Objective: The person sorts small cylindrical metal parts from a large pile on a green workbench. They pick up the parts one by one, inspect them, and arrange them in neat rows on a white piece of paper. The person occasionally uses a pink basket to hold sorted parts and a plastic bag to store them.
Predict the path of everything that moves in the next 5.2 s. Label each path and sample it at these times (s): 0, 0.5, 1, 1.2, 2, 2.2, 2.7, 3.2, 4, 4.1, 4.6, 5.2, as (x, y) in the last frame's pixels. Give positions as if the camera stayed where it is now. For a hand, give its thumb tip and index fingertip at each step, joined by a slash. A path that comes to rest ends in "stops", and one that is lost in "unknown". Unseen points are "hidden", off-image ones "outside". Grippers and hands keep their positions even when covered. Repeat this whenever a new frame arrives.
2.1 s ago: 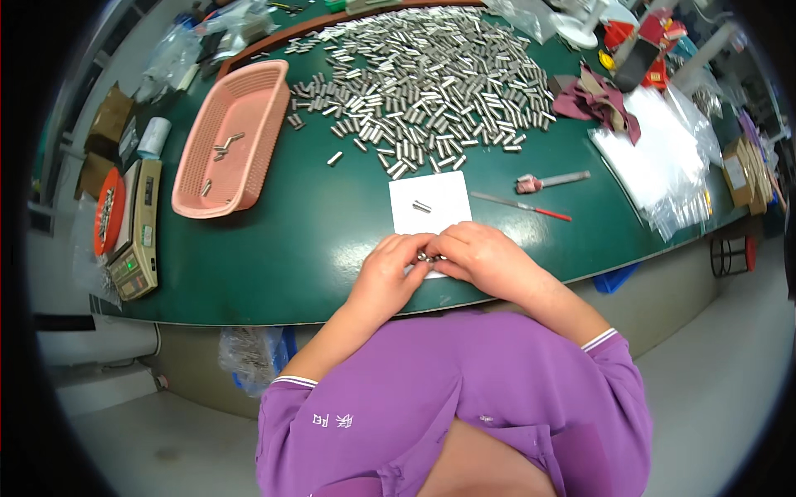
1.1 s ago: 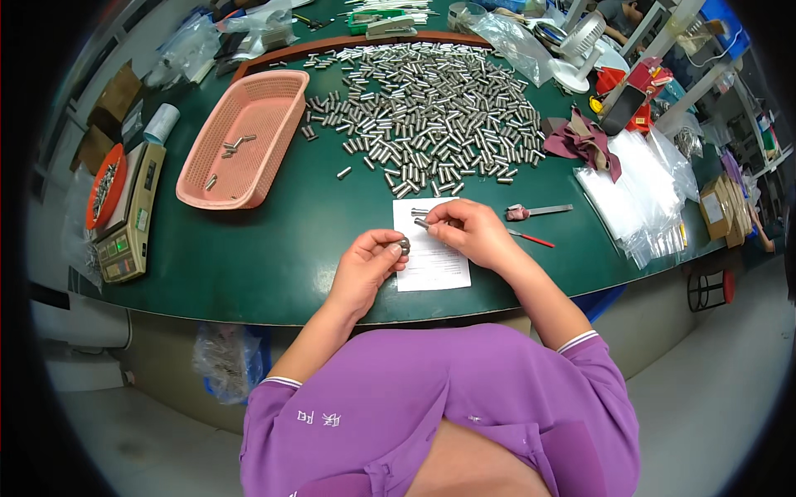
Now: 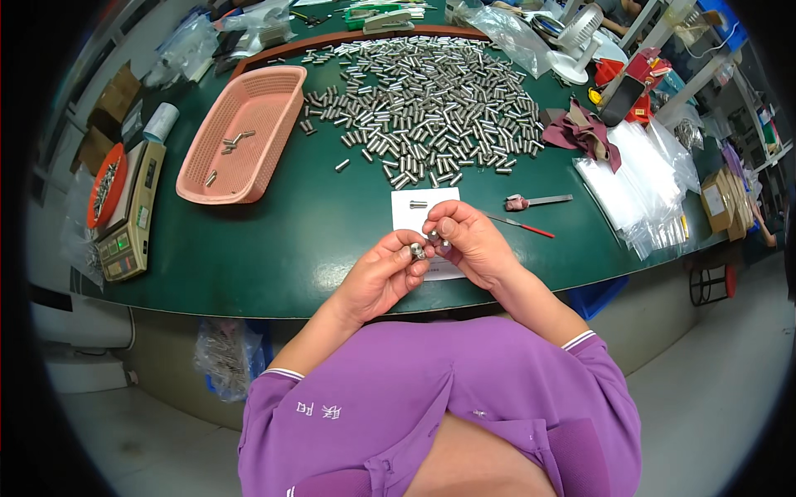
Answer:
small bunch of metal pins: (417, 251) (398, 256) (332, 230) (306, 219) (224, 184) stops
small bunch of metal pins: (438, 239) (403, 256) hidden hidden hidden hidden hidden hidden hidden hidden hidden hidden
cylindrical metal pin: (418, 204) (418, 204) (418, 204) (418, 204) (418, 204) (418, 204) (426, 227) (430, 223) hidden hidden hidden hidden
row of metal pins: hidden hidden hidden hidden (398, 187) (398, 201) (420, 223) (421, 224) (419, 224) (419, 225) (430, 224) (439, 224)
left hand: (407, 248)/(420, 241) (382, 226)/(403, 231) (223, 161)/(219, 158) (250, 152)/(244, 137) (382, 192)/(391, 182) (383, 202)/(393, 195) (408, 233)/(407, 215) (416, 241)/(413, 217) (400, 243)/(404, 215) (405, 246)/(406, 217) (416, 245)/(414, 220) (426, 247)/(423, 221)
right hand: (440, 220)/(432, 216) (413, 259)/(411, 243) (473, 211)/(472, 199) (450, 213)/(448, 201) (433, 187)/(431, 181) (446, 209)/(443, 203) (433, 219)/(432, 201) (444, 189)/(441, 183) (468, 183)/(464, 179) (462, 197)/(460, 189) (440, 233)/(434, 214) (453, 234)/(446, 215)

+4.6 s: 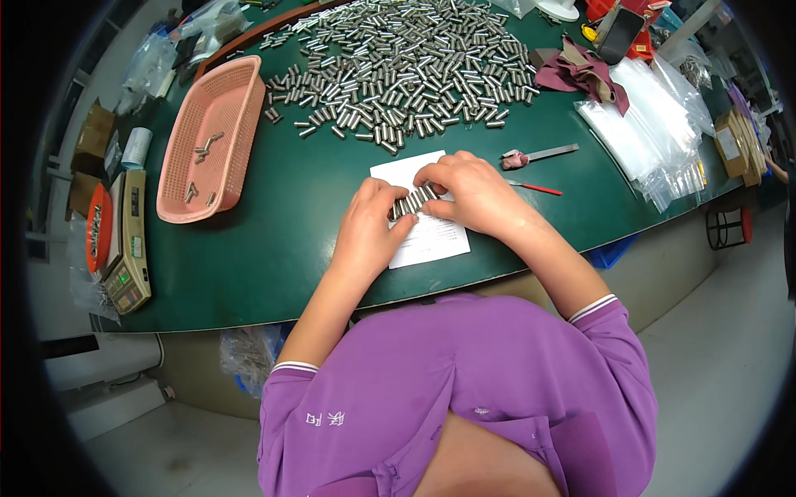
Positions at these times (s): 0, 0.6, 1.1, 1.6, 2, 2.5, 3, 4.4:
red-handled flat file: (519, 184) (519, 184) (519, 184) (519, 184) (496, 167) (445, 124) (391, 163) (399, 153)
left hand: (408, 221)/(402, 194) (420, 222)/(411, 194) (420, 217)/(413, 197) (412, 201)/(401, 180) (406, 200)/(399, 174) (403, 196)/(394, 169) (405, 204)/(394, 178) (398, 194)/(392, 169)
right hand: (432, 205)/(423, 184) (447, 204)/(436, 184) (449, 209)/(439, 181) (536, 176)/(537, 161) (527, 183)/(528, 173) (479, 158)/(479, 155) (416, 182)/(432, 184) (416, 177)/(430, 179)

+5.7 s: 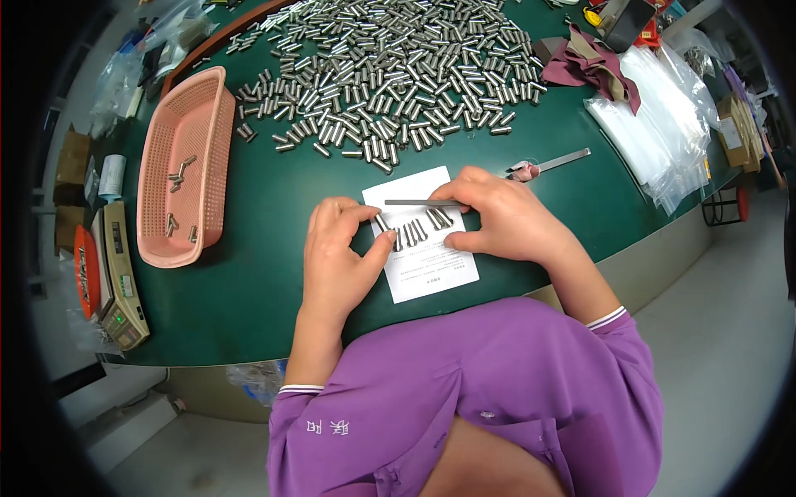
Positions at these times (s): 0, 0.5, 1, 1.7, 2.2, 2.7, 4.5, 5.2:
red-handled flat file: (438, 203) (413, 185) (415, 185) (384, 209) (394, 202) (416, 180) (417, 179) (425, 168)
row of metal pins: (417, 231) (417, 231) (417, 231) (417, 231) (417, 231) (417, 231) (422, 228) (434, 225)
cylindrical metal pin: hidden (408, 214) (382, 204) (386, 208) (384, 209) (375, 204) (391, 237) hidden
left hand: (383, 236)/(372, 213) (391, 229)/(388, 203) (384, 212)/(380, 187) (384, 216)/(379, 190) (384, 217)/(377, 193) (375, 216)/(373, 189) (404, 257)/(394, 203) (418, 260)/(405, 195)
right hand: (456, 239)/(442, 202) (417, 234)/(408, 196) (427, 181)/(426, 179) (399, 204)/(416, 182) (410, 195)/(428, 179) (425, 183)/(446, 172) (427, 186)/(432, 176) (434, 176)/(440, 169)

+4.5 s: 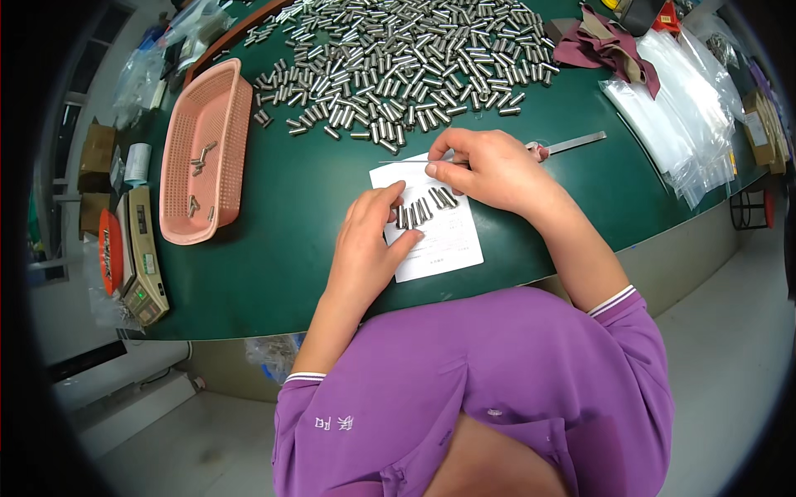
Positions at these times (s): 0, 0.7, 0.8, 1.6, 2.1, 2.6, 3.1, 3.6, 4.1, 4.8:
red-handled flat file: (425, 160) (434, 149) (435, 148) (428, 159) (433, 170) (438, 148) (434, 167) (434, 164) (437, 150) (421, 189)
left hand: (414, 239)/(403, 185) (427, 242)/(412, 176) (427, 242)/(415, 176) (414, 242)/(409, 191) (419, 243)/(418, 199) (416, 241)/(412, 195) (433, 227)/(425, 186) (436, 215)/(426, 187) (416, 196)/(397, 169) (419, 206)/(402, 177)
right hand: (435, 168)/(441, 158) (442, 158)/(450, 151) (441, 158)/(451, 154) (435, 168)/(442, 161) (456, 197)/(446, 167) (461, 165)/(451, 148) (461, 182)/(447, 165) (460, 180)/(446, 163) (447, 148)/(456, 151) (432, 180)/(446, 160)

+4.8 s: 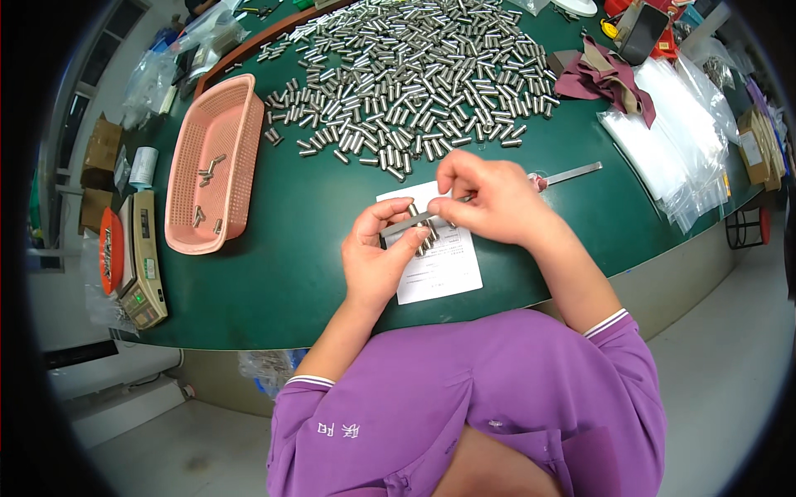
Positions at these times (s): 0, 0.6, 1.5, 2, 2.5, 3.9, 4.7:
red-handled flat file: (425, 216) (429, 212) (421, 216) (458, 167) (428, 178) (410, 198) (400, 203)
cylindrical metal pin: (414, 214) (412, 212) (413, 211) (388, 244) (399, 242) hidden hidden
left hand: (423, 231)/(407, 203) (419, 230)/(401, 200) (413, 228)/(400, 194) (387, 258)/(380, 236) (408, 254)/(404, 228) (406, 216)/(406, 191) (403, 219)/(399, 192)
right hand: (436, 208)/(450, 189) (438, 207)/(455, 183) (435, 204)/(451, 182) (469, 169)/(473, 160) (446, 229)/(435, 203) (423, 196)/(433, 181) (419, 198)/(430, 175)

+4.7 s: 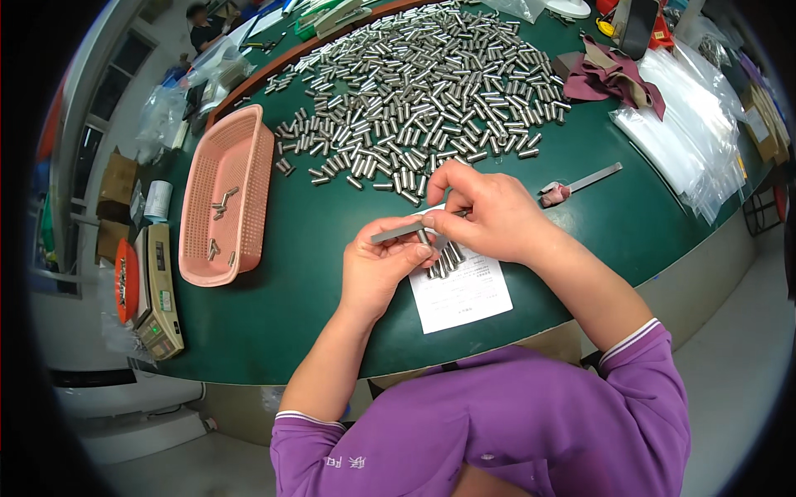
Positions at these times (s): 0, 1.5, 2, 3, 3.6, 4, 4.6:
red-handled flat file: (418, 226) (448, 204) (426, 222) (456, 174) (472, 197) (481, 187) (481, 187)
cylindrical metal pin: (423, 236) (409, 228) (412, 228) (389, 219) (424, 271) (424, 272) (412, 273)
left hand: (422, 243)/(416, 216) (412, 240)/(406, 213) (412, 237)/(406, 210) (382, 228)/(388, 198) (424, 291)/(421, 254) (438, 290)/(433, 231) (430, 285)/(425, 238)
right hand: (438, 219)/(447, 195) (462, 200)/(472, 176) (444, 214)/(453, 190) (471, 170)/(485, 156) (489, 199)/(493, 189) (486, 251)/(470, 231) (479, 255)/(459, 238)

